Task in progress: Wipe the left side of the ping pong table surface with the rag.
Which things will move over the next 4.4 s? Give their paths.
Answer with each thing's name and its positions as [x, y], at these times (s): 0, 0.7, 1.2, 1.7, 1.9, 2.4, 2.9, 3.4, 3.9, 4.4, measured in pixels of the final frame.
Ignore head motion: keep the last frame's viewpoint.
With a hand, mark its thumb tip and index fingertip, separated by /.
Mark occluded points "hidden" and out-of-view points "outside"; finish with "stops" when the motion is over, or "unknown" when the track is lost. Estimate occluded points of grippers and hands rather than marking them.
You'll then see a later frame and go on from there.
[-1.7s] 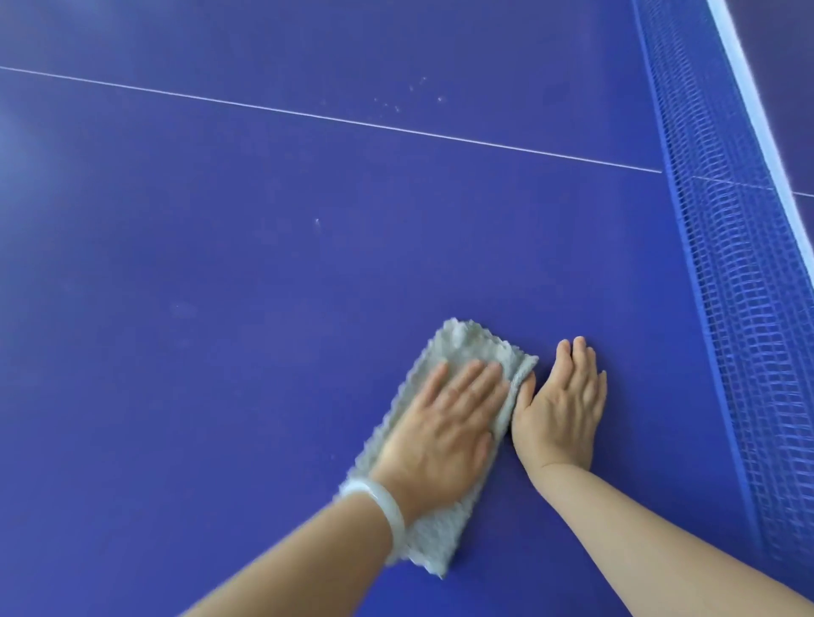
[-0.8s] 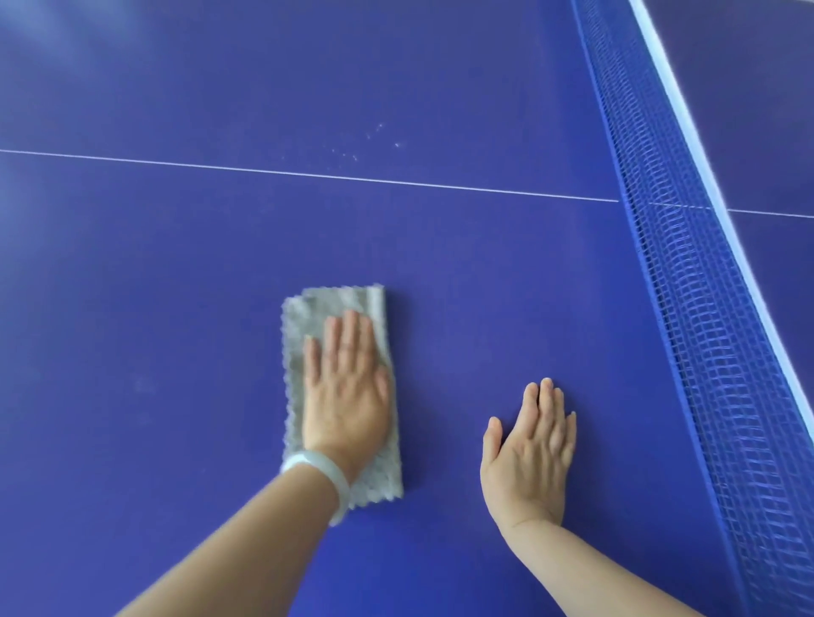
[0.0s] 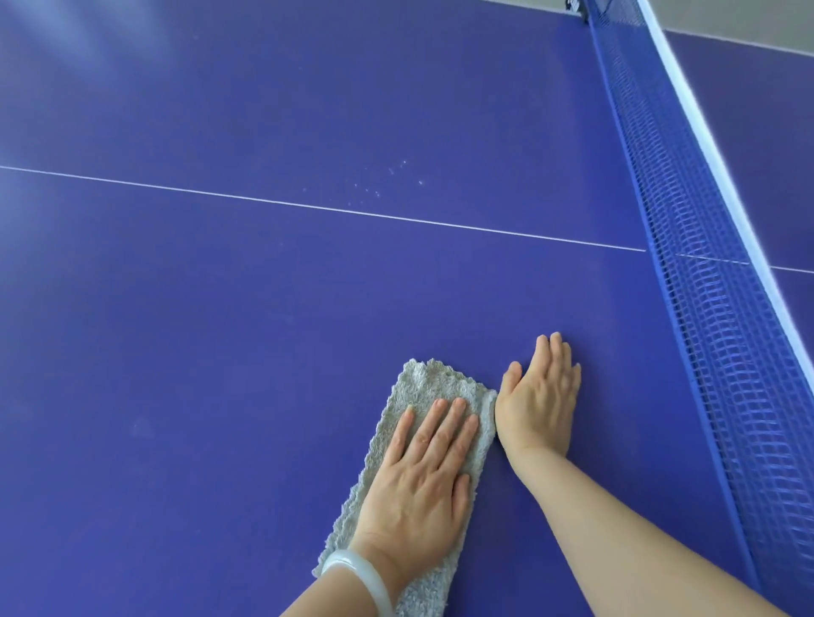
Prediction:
gray rag: [415, 494] [388, 362] [397, 342] [337, 327] [338, 328] [351, 288] [332, 429] [311, 480] [314, 474] [304, 603]
left hand: [460, 474]/[466, 417] [420, 341]/[430, 302] [433, 326]/[444, 289] [369, 300]/[365, 259] [369, 301]/[365, 261] [380, 266]/[388, 232] [374, 412]/[389, 363] [355, 451]/[353, 394] [351, 446]/[348, 389] [347, 579]/[363, 506]
right hand: [519, 366]/[546, 341] [513, 366]/[547, 345] [507, 366]/[547, 346] [497, 375]/[531, 343] [438, 317]/[469, 285] [416, 311]/[450, 282] [423, 307]/[450, 283] [399, 314]/[446, 284] [424, 486]/[439, 435] [407, 489]/[439, 433]

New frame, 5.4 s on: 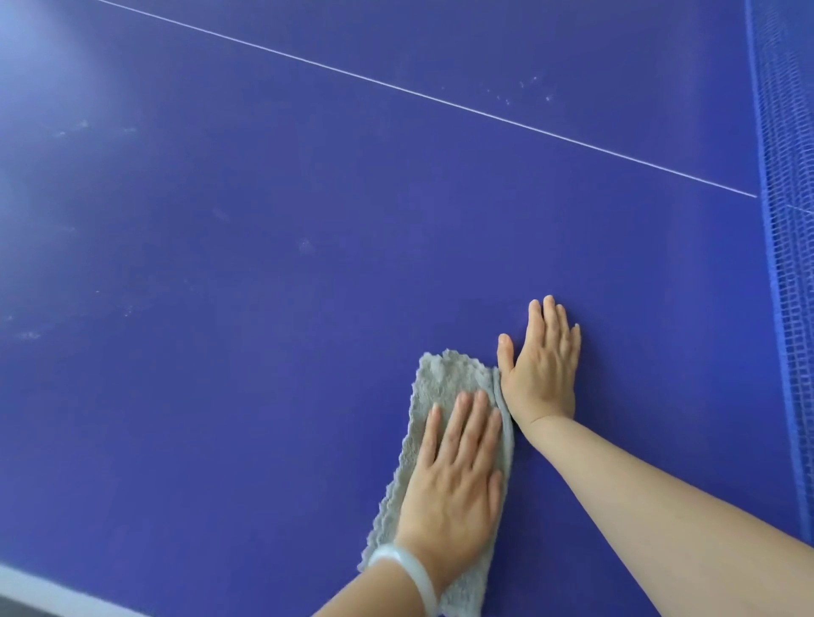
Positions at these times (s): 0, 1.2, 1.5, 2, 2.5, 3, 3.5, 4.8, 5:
gray rag: [444, 486] [446, 578] [333, 593] [304, 570] [239, 545] [212, 527] [249, 477] [265, 311] [265, 310]
left hand: [491, 469]/[490, 410] [490, 549]/[474, 481] [368, 561]/[367, 496] [347, 550]/[357, 485] [278, 510]/[279, 447] [249, 535]/[291, 488] [292, 497]/[335, 449] [302, 308]/[325, 269] [302, 308]/[327, 268]
right hand: [507, 336]/[539, 305] [516, 476]/[522, 438] [484, 485]/[519, 442] [472, 487]/[515, 441] [433, 488]/[439, 432] [397, 419]/[441, 397] [399, 418]/[440, 396] [433, 302]/[467, 270] [466, 244]/[497, 227]

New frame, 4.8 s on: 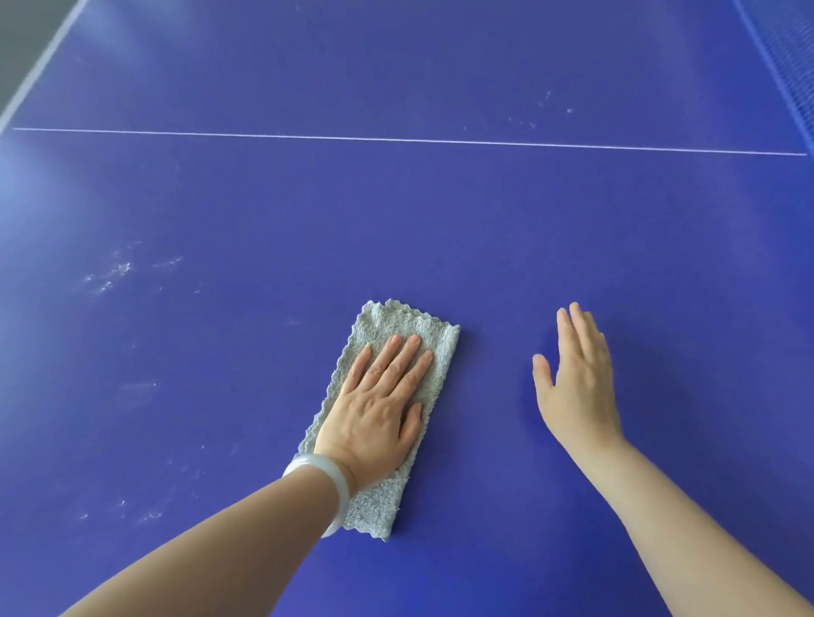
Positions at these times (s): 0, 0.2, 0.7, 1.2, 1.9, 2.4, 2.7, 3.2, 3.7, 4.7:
gray rag: [379, 415] [379, 414] [367, 325] [441, 323] [430, 256] [361, 269] [359, 267] [412, 237] [322, 222] [307, 274]
left hand: [415, 400]/[424, 352] [414, 401]/[424, 350] [397, 310]/[403, 268] [481, 314]/[498, 274] [462, 240]/[470, 206] [388, 245]/[381, 205] [387, 240]/[380, 201] [452, 221]/[463, 188] [347, 196]/[337, 163] [334, 252]/[331, 214]
right hand: [542, 355]/[567, 313] [547, 283]/[572, 257] [535, 284]/[568, 259] [537, 286]/[569, 260] [535, 286]/[569, 260] [522, 283]/[540, 262] [478, 202]/[496, 179] [461, 195]/[480, 179] [450, 208]/[467, 181] [386, 284]/[403, 249]

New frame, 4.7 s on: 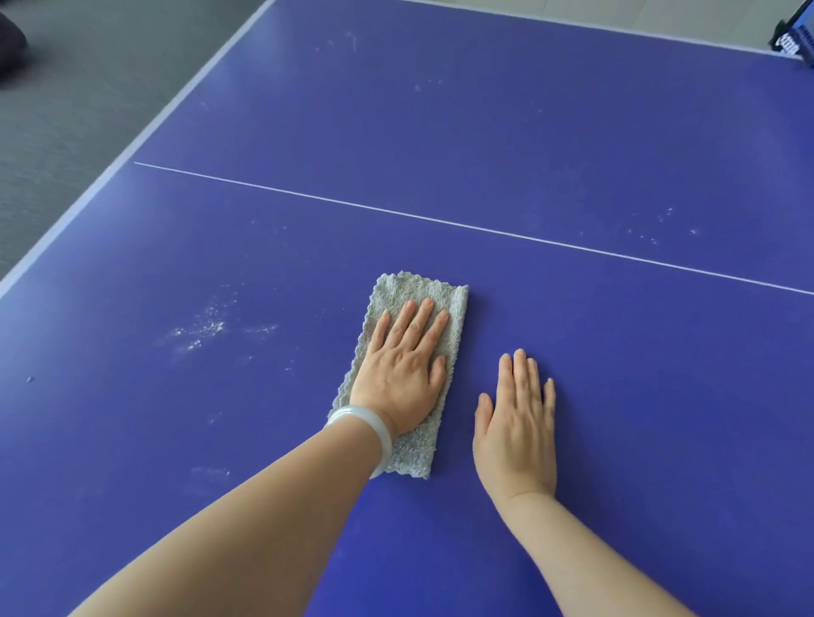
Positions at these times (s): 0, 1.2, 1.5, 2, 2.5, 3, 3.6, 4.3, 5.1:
gray rag: [404, 373] [309, 527] [329, 548] [222, 587] outside outside outside outside outside
left hand: [439, 355]/[441, 311] [348, 514]/[364, 452] [373, 523]/[368, 453] [267, 549]/[260, 478] [321, 611]/[326, 533] outside/[260, 570] outside outside outside
right hand: [488, 398]/[511, 361] [486, 399]/[512, 362] [484, 398]/[512, 363] [482, 398]/[511, 362] outside/[463, 596] outside/[461, 611] outside/[461, 612] outside/[468, 616] outside/[228, 587]

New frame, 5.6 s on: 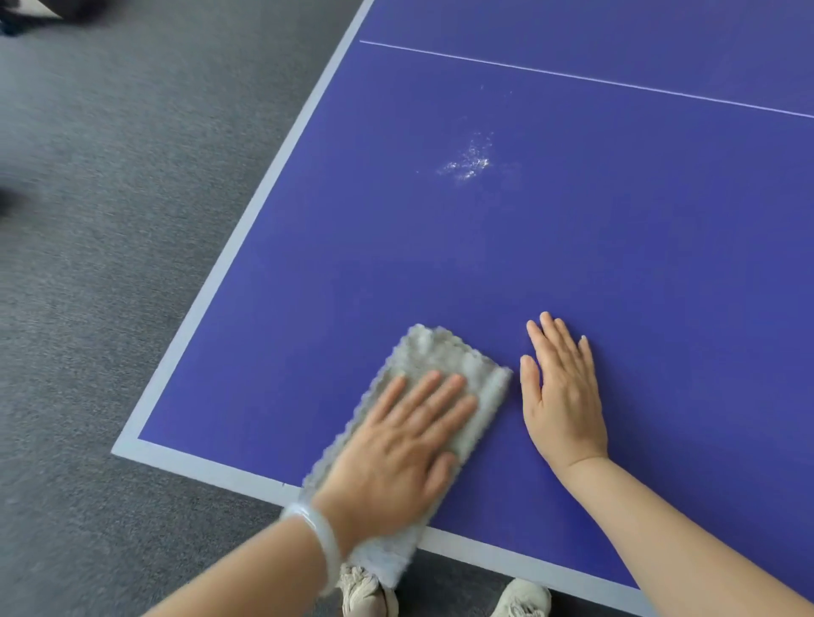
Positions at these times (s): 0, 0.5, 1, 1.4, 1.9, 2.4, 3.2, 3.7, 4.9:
gray rag: [402, 449] [437, 426] [275, 379] [262, 393] [195, 411] [247, 278] [332, 327] [356, 294] [298, 282]
left hand: [444, 452]/[465, 395] [484, 418]/[493, 365] [311, 352]/[306, 304] [297, 368]/[293, 318] [216, 368]/[195, 325] [274, 248]/[267, 214] [240, 261]/[224, 228] [235, 256]/[236, 269] [231, 256]/[235, 271]
right hand: [528, 358]/[536, 324] [521, 365]/[537, 326] [449, 326]/[466, 290] [391, 308]/[419, 275] [390, 309]/[418, 276] [385, 309]/[414, 276] [344, 296]/[360, 254] [326, 279]/[328, 237] [261, 277]/[262, 236]

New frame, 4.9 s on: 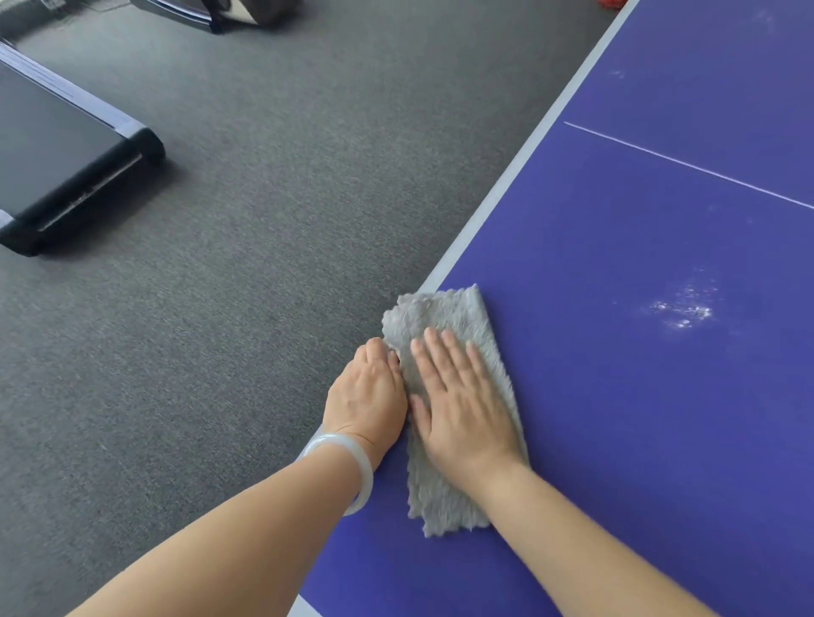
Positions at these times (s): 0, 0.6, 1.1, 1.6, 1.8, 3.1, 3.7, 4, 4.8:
gray rag: [455, 407] [536, 521] [556, 520] [802, 571] [677, 470] [589, 348] [563, 401] [573, 303] [484, 301]
left hand: [390, 352]/[387, 366] [393, 350]/[385, 366] [427, 365]/[412, 319] [515, 335]/[500, 285] [512, 333]/[501, 287] [512, 332]/[502, 286] [467, 322]/[481, 280] [446, 283]/[426, 266] [437, 284]/[437, 295]
right hand: [418, 391]/[427, 339] [499, 498]/[510, 434] [519, 485]/[547, 429] [771, 514]/outside [656, 423]/[707, 393] [554, 321]/[572, 282] [519, 385]/[538, 335] [544, 275]/[577, 246] [452, 286]/[455, 252]

